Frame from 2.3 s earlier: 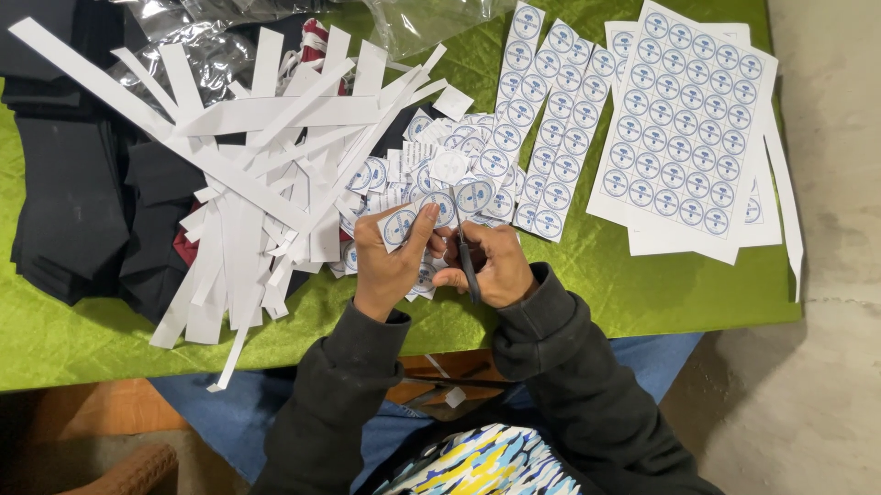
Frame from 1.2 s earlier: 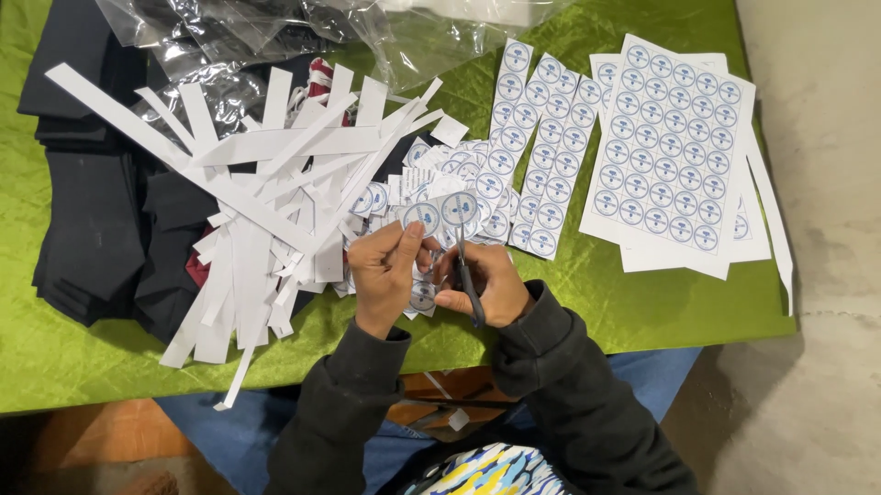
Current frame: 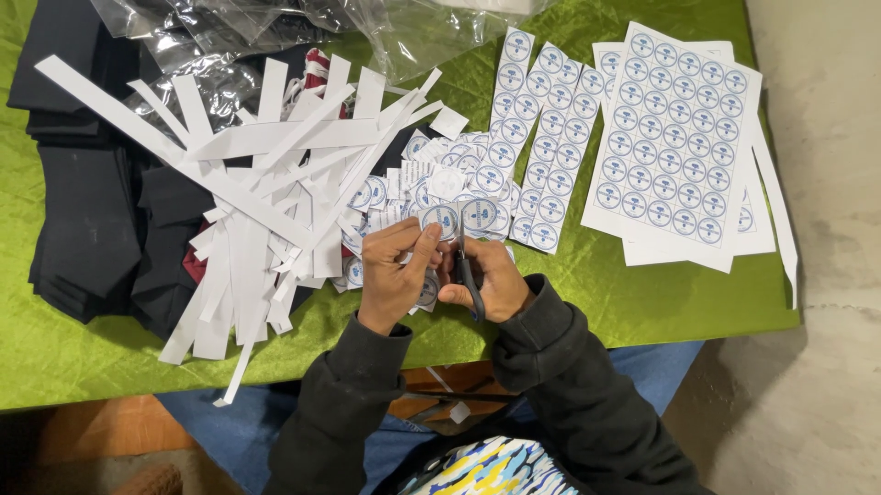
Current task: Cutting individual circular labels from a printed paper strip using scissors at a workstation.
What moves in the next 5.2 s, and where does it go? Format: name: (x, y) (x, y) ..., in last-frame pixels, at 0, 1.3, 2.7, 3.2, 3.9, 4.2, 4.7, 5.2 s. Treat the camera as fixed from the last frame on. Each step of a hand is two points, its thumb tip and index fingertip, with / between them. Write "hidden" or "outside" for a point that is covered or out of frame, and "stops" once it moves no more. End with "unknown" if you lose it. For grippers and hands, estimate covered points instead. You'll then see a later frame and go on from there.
scissors: (464, 267) (464, 264) (589, 223) (587, 219) (599, 220) (521, 243) (498, 265) (476, 259)
long strip of round labels: (526, 107) (526, 107) (526, 107) (539, 172) (558, 169) (485, 196) (390, 248) (356, 215)
left hand: (437, 220)/(444, 262) (440, 221)/(444, 258) (482, 225)/(475, 200) (503, 200)/(514, 202) (452, 232)/(430, 195) (464, 244)/(476, 264) (446, 235)/(452, 269) (419, 215)/(422, 208)
right hand: (432, 293)/(442, 270) (431, 291)/(452, 275) (598, 204)/(568, 210) (585, 198)/(568, 206) (589, 208)/(605, 177) (489, 261)/(494, 199) (459, 284)/(458, 203) (439, 281)/(446, 261)

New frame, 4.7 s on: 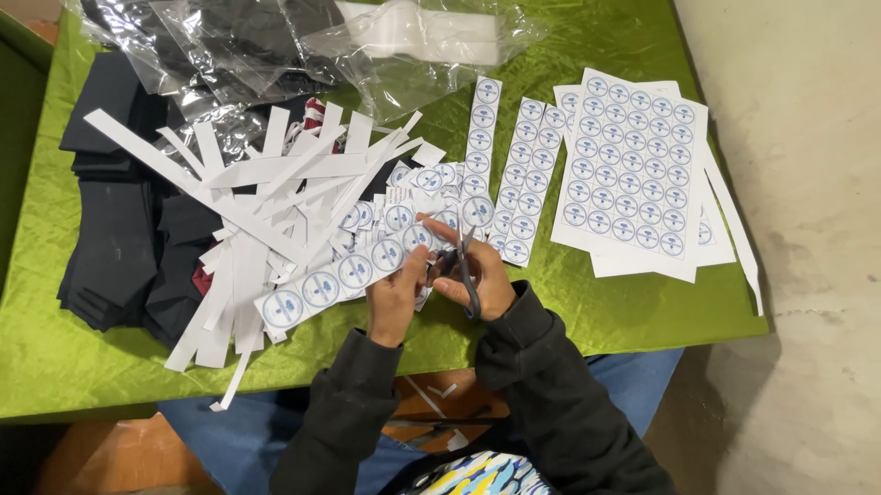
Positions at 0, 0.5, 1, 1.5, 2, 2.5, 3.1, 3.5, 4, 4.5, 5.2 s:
scissors: (464, 267) (449, 266) (449, 267) (450, 266) (450, 266) (448, 263) (449, 267) (486, 238) (449, 273) stops
long strip of round labels: (374, 261) (346, 235) (358, 247) (359, 267) (354, 263) (348, 256) (332, 262) (361, 258) (364, 258) (371, 259) (372, 256)
left hand: (421, 245)/(428, 276) (400, 231)/(402, 225) (409, 229)/(389, 218) (414, 231)/(389, 220) (414, 233)/(387, 205) (415, 234)/(383, 203) (412, 233)/(382, 202) (419, 248)/(419, 250) (418, 235)/(411, 235) (429, 237)/(395, 222) (425, 234)/(399, 223)
right hand: (429, 284)/(428, 215) (415, 285)/(422, 269) (418, 288)/(420, 269) (418, 280)/(422, 260) (419, 281)/(421, 259) (416, 282)/(424, 267) (417, 285)/(428, 270) (453, 238)/(462, 240) (417, 295)/(421, 275) stops

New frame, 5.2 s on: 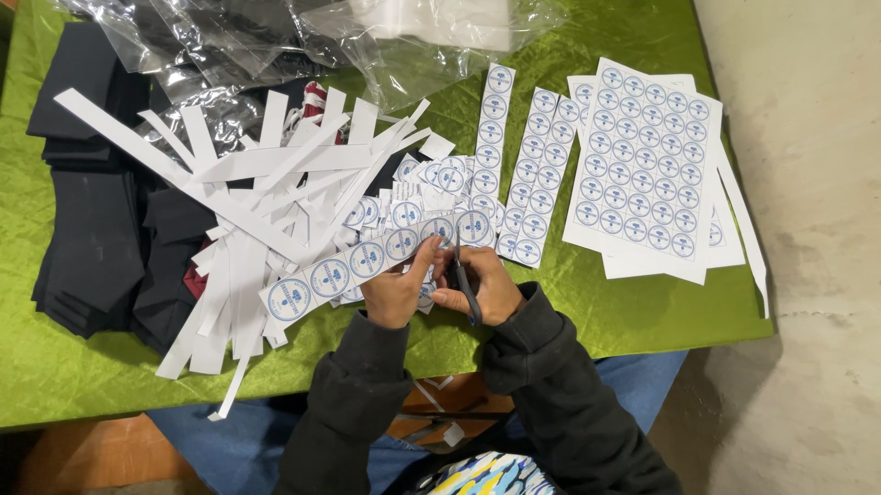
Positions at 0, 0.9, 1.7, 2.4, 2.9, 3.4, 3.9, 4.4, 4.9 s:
scissors: (461, 274) (462, 274) (463, 266) (474, 258) (467, 267) stops
long strip of round labels: (379, 254) (378, 259) (361, 262) (381, 232) (407, 237) (407, 238) (403, 237) (401, 238) (386, 246)
left hand: (438, 234)/(410, 221) (442, 231)/(437, 242) (444, 234)/(435, 238) (399, 224)/(421, 240) (427, 240)/(433, 245) (423, 237)/(435, 246) (423, 237)/(431, 244) stops
right hand: (429, 296)/(434, 279) (430, 296)/(446, 287) (428, 289)/(449, 283) (438, 282)/(436, 267) (435, 287)/(442, 274) (435, 287)/(450, 282) stops

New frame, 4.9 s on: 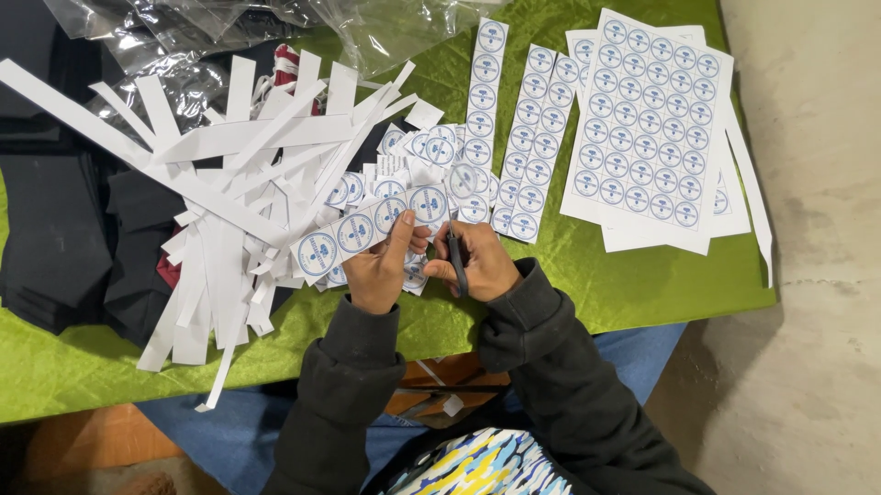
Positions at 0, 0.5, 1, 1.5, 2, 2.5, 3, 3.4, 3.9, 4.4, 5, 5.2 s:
scissors: (454, 247) (508, 209) (456, 253) (456, 251) (455, 251) (453, 251) (454, 248) (495, 215) (456, 253) stops
long strip of round labels: (372, 227) (410, 216) (406, 212) (407, 213) (396, 215) (387, 217) (392, 219) (417, 224) (408, 202) (428, 208) (410, 210) (407, 210)
left hand: (408, 217)/(417, 222) (424, 222)/(435, 230) (415, 211)/(429, 222) (418, 216)/(431, 224) (413, 217)/(427, 220) (414, 214)/(427, 224) (419, 219)/(430, 229) (438, 226)/(438, 229) (404, 213)/(421, 228) (423, 218)/(432, 231) stops
right hand: (420, 266)/(443, 263) (475, 205)/(480, 212) (424, 274)/(428, 257) (423, 275)/(433, 262) (424, 271)/(441, 264) (420, 273)/(439, 265) (423, 269)/(438, 261) (460, 216)/(467, 223) (425, 277)/(428, 259) (423, 274)/(432, 265) (420, 275)/(440, 267) (420, 277)/(439, 267)

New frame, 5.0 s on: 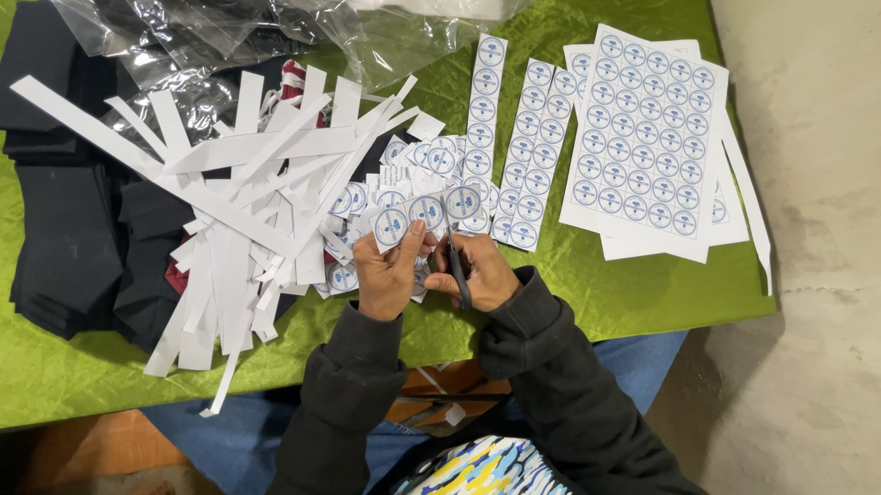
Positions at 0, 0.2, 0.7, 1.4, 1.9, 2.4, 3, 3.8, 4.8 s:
scissors: (454, 258) (453, 258) (454, 257) (494, 225) (452, 265) (452, 266) (450, 264) (448, 262) (460, 248)
long strip of round labels: (412, 219) (408, 219) (411, 221) (432, 216) (438, 218) (437, 219) (439, 219) (430, 216) (406, 218)
left hand: (421, 222)/(432, 241) (420, 222)/(432, 240) (422, 222)/(432, 241) (407, 224)/(415, 255) (415, 224)/(424, 258) (413, 221)/(421, 259) (413, 221)/(421, 260) (412, 218)/(423, 253) (405, 214)/(401, 255)
right hand: (422, 282)/(441, 275) (422, 284)/(440, 275) (422, 280)/(441, 271) (459, 225)/(466, 229) (419, 292)/(428, 275) (420, 290)/(429, 275) (420, 290)/(430, 277) (417, 292)/(436, 282) (426, 265)/(442, 261)

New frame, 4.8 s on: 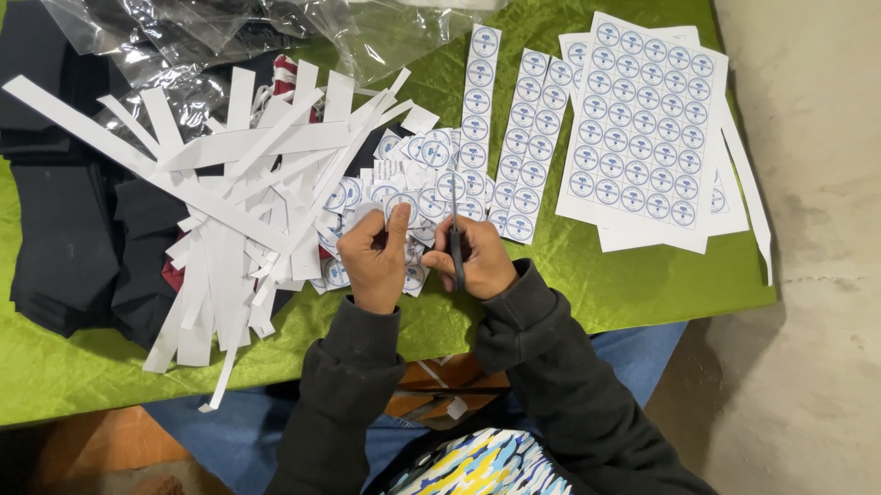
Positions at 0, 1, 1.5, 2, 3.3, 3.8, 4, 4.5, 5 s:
scissors: (456, 239) (519, 203) (531, 207) (549, 205) (507, 213) (480, 229) (448, 262) (450, 259) (446, 250)
long strip of round labels: (476, 102) (476, 102) (476, 102) (476, 98) (365, 224) (312, 239) (322, 249) (348, 243) (345, 241)
right hand: (422, 257)/(438, 253) (518, 194)/(504, 197) (532, 201)/(512, 203) (556, 195)/(525, 200) (473, 219)/(478, 208) (444, 241)/(447, 225) (414, 287)/(419, 264) (415, 281)/(423, 265) (413, 273)/(420, 261)

